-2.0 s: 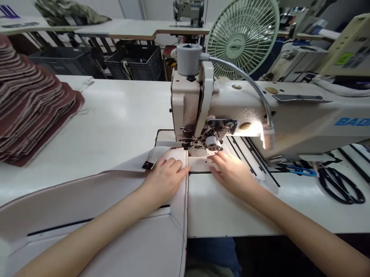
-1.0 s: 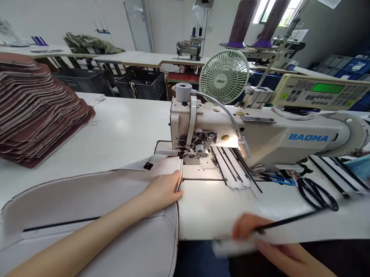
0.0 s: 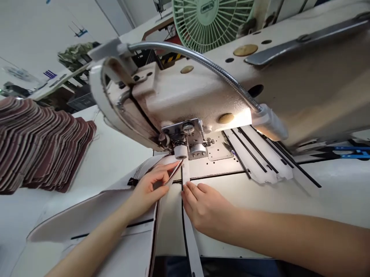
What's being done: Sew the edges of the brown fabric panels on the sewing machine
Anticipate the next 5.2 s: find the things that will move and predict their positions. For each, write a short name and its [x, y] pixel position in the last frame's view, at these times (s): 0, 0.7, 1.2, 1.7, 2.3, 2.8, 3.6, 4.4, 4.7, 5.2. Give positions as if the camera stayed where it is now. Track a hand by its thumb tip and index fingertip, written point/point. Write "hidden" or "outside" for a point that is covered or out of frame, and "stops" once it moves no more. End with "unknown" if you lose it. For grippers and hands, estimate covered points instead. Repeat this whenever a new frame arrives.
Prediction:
brown fabric panel with white backing: [107, 227] [116, 227] [114, 229] [115, 229] [115, 242] [110, 243] [113, 235] [138, 211] [123, 216] [107, 224]
white plastic strip with black edge: [188, 219] [189, 224] [189, 225] [189, 227] [191, 235] [191, 235] [192, 233] [193, 241] [191, 237] [187, 234]
left hand: [167, 185]/[158, 188] [177, 191]/[171, 196] [179, 189]/[174, 197] [181, 188]/[178, 198] [183, 187]/[179, 195] [183, 183]/[179, 193] [184, 178]/[181, 188] [174, 253]/[184, 220] [172, 242]/[181, 233] [170, 244]/[173, 251]
right hand: [188, 205]/[184, 197] [188, 207]/[183, 199] [188, 205]/[182, 197] [189, 204]/[184, 200] [190, 199]/[185, 197] [190, 198]/[186, 195] [191, 211]/[183, 202] [187, 208]/[180, 192] [190, 247]/[184, 236] [193, 253]/[182, 240]

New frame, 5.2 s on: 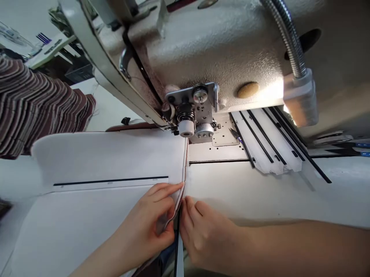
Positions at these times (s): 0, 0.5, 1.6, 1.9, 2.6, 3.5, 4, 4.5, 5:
brown fabric panel with white backing: [104, 196] [104, 191] [111, 168] [111, 163] [104, 160] [111, 136] [118, 129] [111, 131] [109, 137]
white plastic strip with black edge: [182, 212] [181, 206] [185, 187] [187, 166] [186, 153] [183, 142] [181, 142] hidden hidden
left hand: [165, 220]/[168, 225] [166, 214]/[165, 216] [175, 181]/[172, 186] [177, 170]/[176, 174] [175, 183]/[185, 181] [147, 157]/[166, 153] [169, 157]/[175, 155] [176, 152]/[179, 153] [175, 152]/[180, 151]
right hand: [187, 229]/[178, 217] [186, 217]/[183, 214] [188, 181]/[188, 184] [191, 169]/[190, 172] [187, 210]/[181, 202] [187, 176]/[182, 169] [188, 174]/[182, 170] [187, 167]/[181, 159] [189, 170]/[181, 165]

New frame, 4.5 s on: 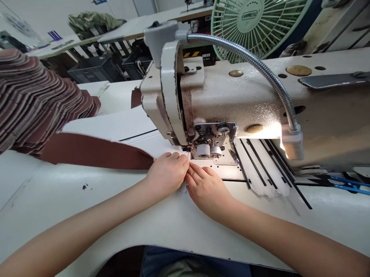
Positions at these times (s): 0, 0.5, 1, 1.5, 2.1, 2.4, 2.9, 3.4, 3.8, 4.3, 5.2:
brown fabric panel with white backing: [121, 138] [120, 144] [118, 159] [117, 159] [117, 158] [120, 157] [122, 155] [129, 148] [130, 150] [130, 150] [31, 227]
left hand: [179, 166]/[181, 167] [179, 166]/[183, 165] [176, 173]/[182, 171] [178, 165]/[185, 168] [181, 161]/[187, 163] [181, 159]/[185, 163] [179, 165]/[185, 169] [182, 164]/[187, 164] [182, 167]/[187, 167] [183, 164]/[187, 166] outside
right hand: [189, 182]/[183, 173] [191, 185]/[183, 179] [191, 186]/[181, 175] [190, 182]/[182, 169] [191, 179]/[183, 169] [195, 177]/[183, 169] [203, 171]/[193, 174] [200, 170]/[193, 174] [199, 171]/[192, 177] [199, 172]/[195, 177] [88, 201]/[85, 185]

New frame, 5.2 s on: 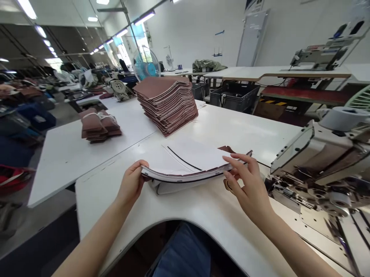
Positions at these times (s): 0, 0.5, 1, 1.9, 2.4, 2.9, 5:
white plastic strip with black edge: [188, 178] [190, 178] [186, 177] [186, 170] [185, 171] [184, 172] [188, 183]
left hand: [148, 168]/[146, 169] [153, 169]/[151, 170] [150, 169]/[148, 169] [143, 166]/[140, 162] [142, 167]/[138, 164] [140, 168]/[137, 164] [135, 169]/[133, 170]
right hand: [226, 170]/[220, 160] [225, 165]/[221, 165] [227, 168]/[222, 169] [240, 163]/[229, 164] [243, 164]/[231, 163] [244, 164]/[231, 161] unknown

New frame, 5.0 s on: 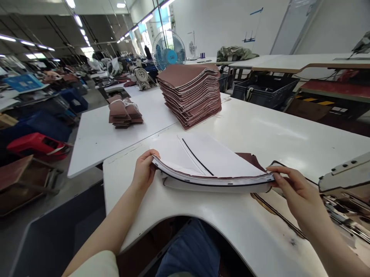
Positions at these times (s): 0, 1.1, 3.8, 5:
brown fabric panel with white backing: [205, 163] [209, 169] [216, 197] [185, 184]
left hand: [158, 159]/[156, 160] [157, 168]/[163, 167] [203, 177]/[204, 163] [167, 145]/[174, 150]

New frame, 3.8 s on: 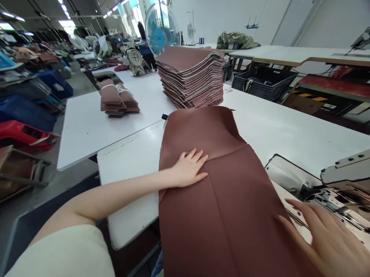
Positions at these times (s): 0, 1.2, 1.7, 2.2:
brown fabric panel with white backing: [220, 189] [189, 176] [190, 170] [187, 176]
left hand: [207, 170]/[207, 156] [169, 136]/[175, 142] unknown

